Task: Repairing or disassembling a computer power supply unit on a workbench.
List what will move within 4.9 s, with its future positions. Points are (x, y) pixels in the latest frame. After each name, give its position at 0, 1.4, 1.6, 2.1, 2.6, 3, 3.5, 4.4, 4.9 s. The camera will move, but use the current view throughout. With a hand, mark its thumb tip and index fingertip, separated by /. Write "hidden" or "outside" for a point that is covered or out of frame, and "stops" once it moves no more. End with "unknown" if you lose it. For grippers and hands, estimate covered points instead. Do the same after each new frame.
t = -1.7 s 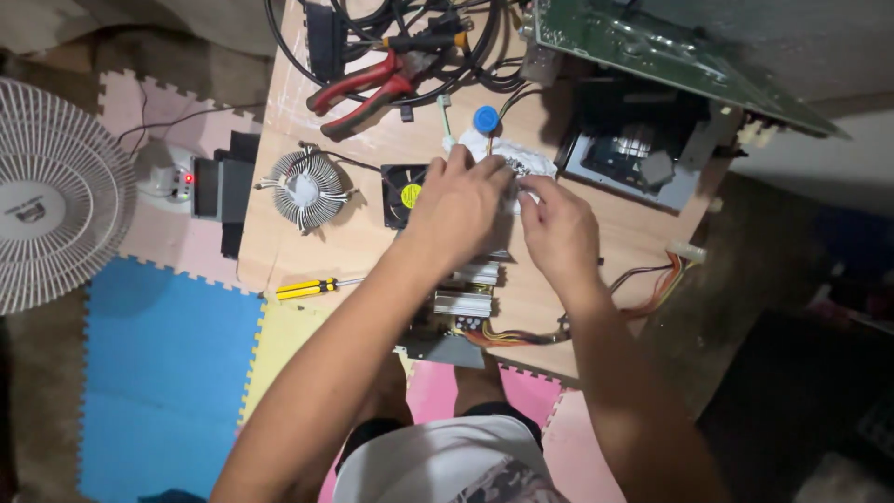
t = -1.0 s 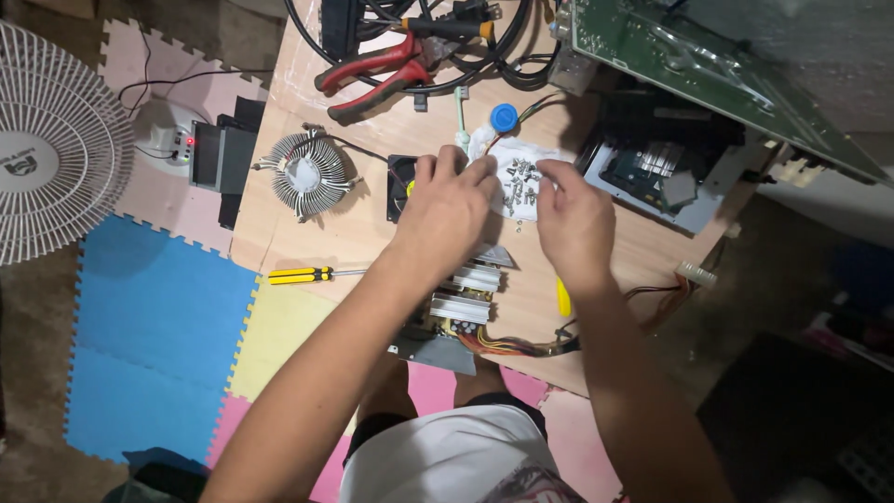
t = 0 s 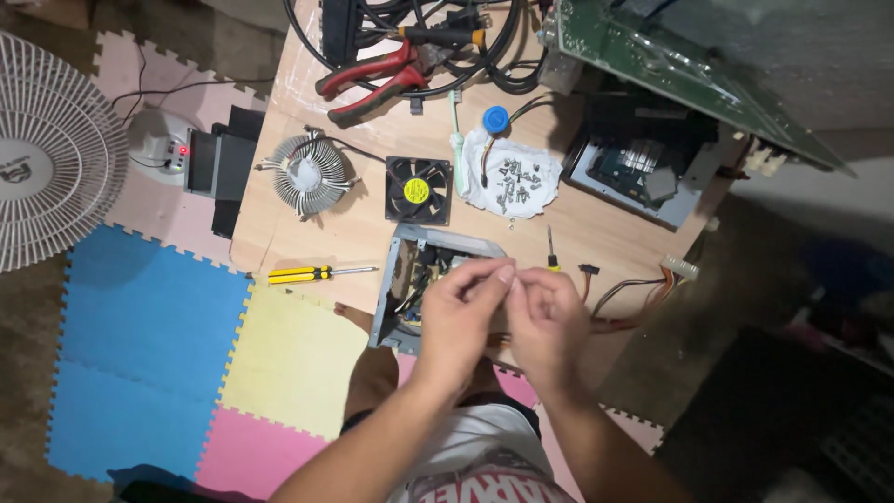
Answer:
yellow and black striped screwdriver: (313, 274) (236, 421) (249, 427) (271, 419) (305, 407) (323, 402) (313, 419) (359, 451) (305, 435)
small metal screw: (514, 271) hidden hidden hidden hidden hidden (346, 385) (400, 391) (380, 387)
left hand: (510, 276)/(514, 265) (286, 332)/(310, 329) (291, 333)/(317, 330) (301, 330)/(324, 329) (332, 331)/(339, 328) (333, 334)/(344, 325) (338, 393)/(344, 380) (395, 397)/(403, 411) (363, 418)/(373, 390)
right hand: (514, 282)/(523, 278) (244, 440)/(232, 452) (260, 455)/(243, 460) (282, 439)/(266, 448) (280, 434)/(260, 427) (314, 409)/(306, 390) (351, 388)/(350, 386) (406, 400)/(404, 390) (385, 391)/(381, 385)

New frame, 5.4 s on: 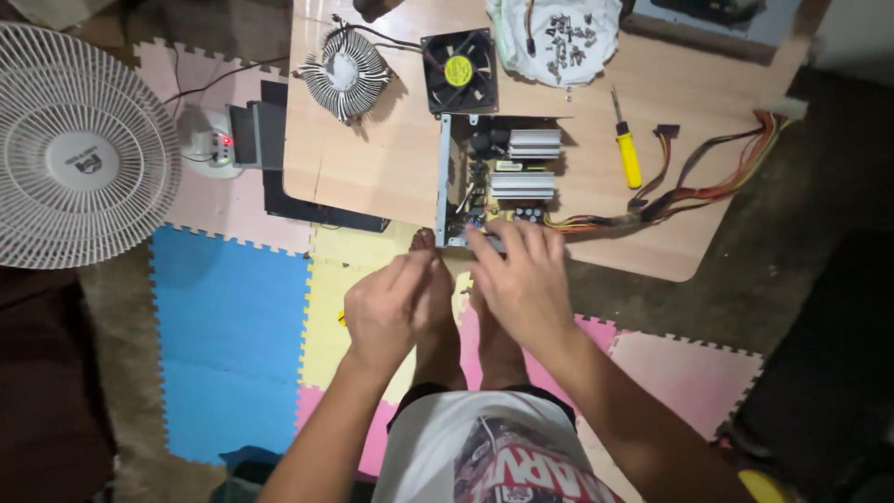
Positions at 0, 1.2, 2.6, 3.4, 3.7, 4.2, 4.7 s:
open metal power supply unit: (497, 182) (501, 162) (557, 156) (555, 164) (566, 158) (570, 161) (587, 158)
yellow and black striped screwdriver: (344, 319) (345, 264) (386, 251) (381, 268) (393, 266) (404, 276) (404, 273)
left hand: (431, 274)/(429, 252) (433, 225)/(435, 215) (432, 245)/(434, 238) (447, 242)/(438, 238) (461, 248)/(446, 240) (475, 260)/(466, 237) (468, 259)/(467, 236)
right hand: (474, 266)/(471, 229) (454, 242)/(460, 197) (561, 264)/(566, 218) (562, 269)/(554, 211) (593, 240)/(576, 211) (583, 214)/(562, 206) (595, 212)/(580, 192)

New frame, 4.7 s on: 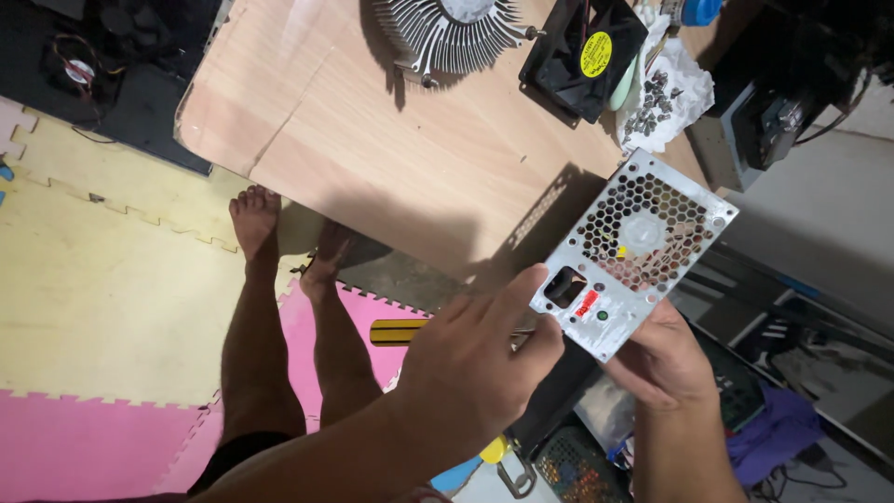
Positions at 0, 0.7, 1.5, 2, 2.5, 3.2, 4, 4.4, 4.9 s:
open metal power supply unit: (633, 254) (625, 248) (614, 245) (618, 246) (619, 244) (609, 238) (558, 223) stops
yellow and black striped screwdriver: (402, 333) (393, 328) (406, 328) (409, 330) (407, 333) (390, 333) (348, 332) (335, 379) (341, 378)
small metal screw: hidden (546, 305) (545, 307) (549, 310) (553, 314) (555, 322) (557, 333) (520, 343) (516, 329)
left hand: (535, 355)/(543, 325) (537, 316)/(532, 305) (534, 321)/(531, 305) (538, 327)/(537, 303) (540, 337)/(542, 309) (528, 327)/(523, 310) (485, 350)/(488, 334) (500, 393)/(500, 364) (491, 397)/(500, 359)
right hand: (621, 310)/(595, 274) (614, 315)/(599, 264) (584, 316)/(579, 273) (590, 315)/(594, 282) (587, 311)/(591, 281) (616, 309)/(597, 283) (571, 346)/(579, 334) (534, 345)/(528, 338) (534, 337)/(529, 331)

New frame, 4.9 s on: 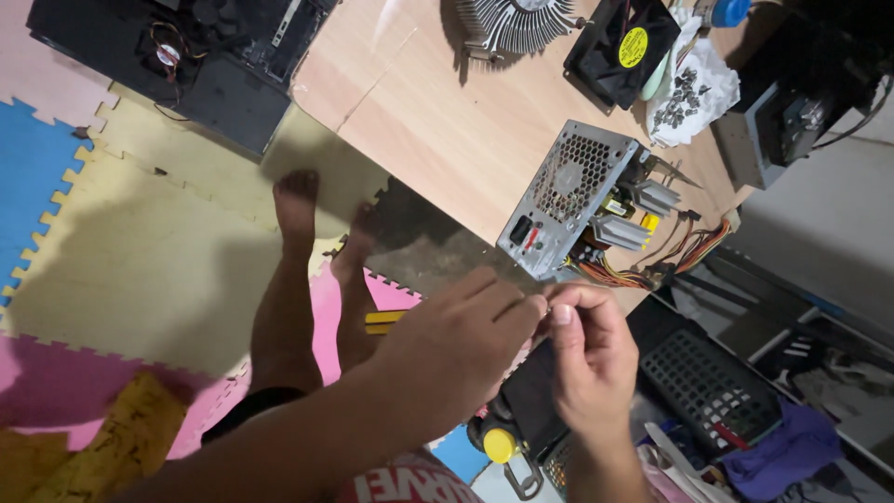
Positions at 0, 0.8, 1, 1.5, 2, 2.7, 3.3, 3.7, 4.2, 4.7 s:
open metal power supply unit: (587, 205) (587, 205) (587, 205) (624, 228) (647, 233) (681, 255) (681, 255) (681, 255) (681, 255) (681, 271)
yellow and black striped screwdriver: (387, 323) (395, 364) (385, 371) (501, 387) (563, 375) (617, 364) (658, 342) (680, 351) (660, 336) (670, 359)
small metal screw: (546, 299) hidden hidden hidden hidden hidden hidden hidden hidden (668, 342)
left hand: (519, 354)/(530, 319) (529, 354)/(539, 344) (532, 350)/(532, 346) (548, 375)/(545, 357) (711, 366)/(702, 346) (669, 285)/(659, 276) (689, 282)/(680, 275) (662, 303)/(651, 303) (693, 340)/(686, 335) (650, 354)/(701, 314)
right hand: (562, 311)/(557, 306) (538, 319)/(528, 317) (548, 325)/(537, 318) (597, 272)/(601, 255) (631, 288)/(630, 258) (705, 391)/(777, 370) (654, 355)/(687, 315) (666, 372)/(694, 317) (654, 355)/(666, 319) (671, 376)/(664, 345)

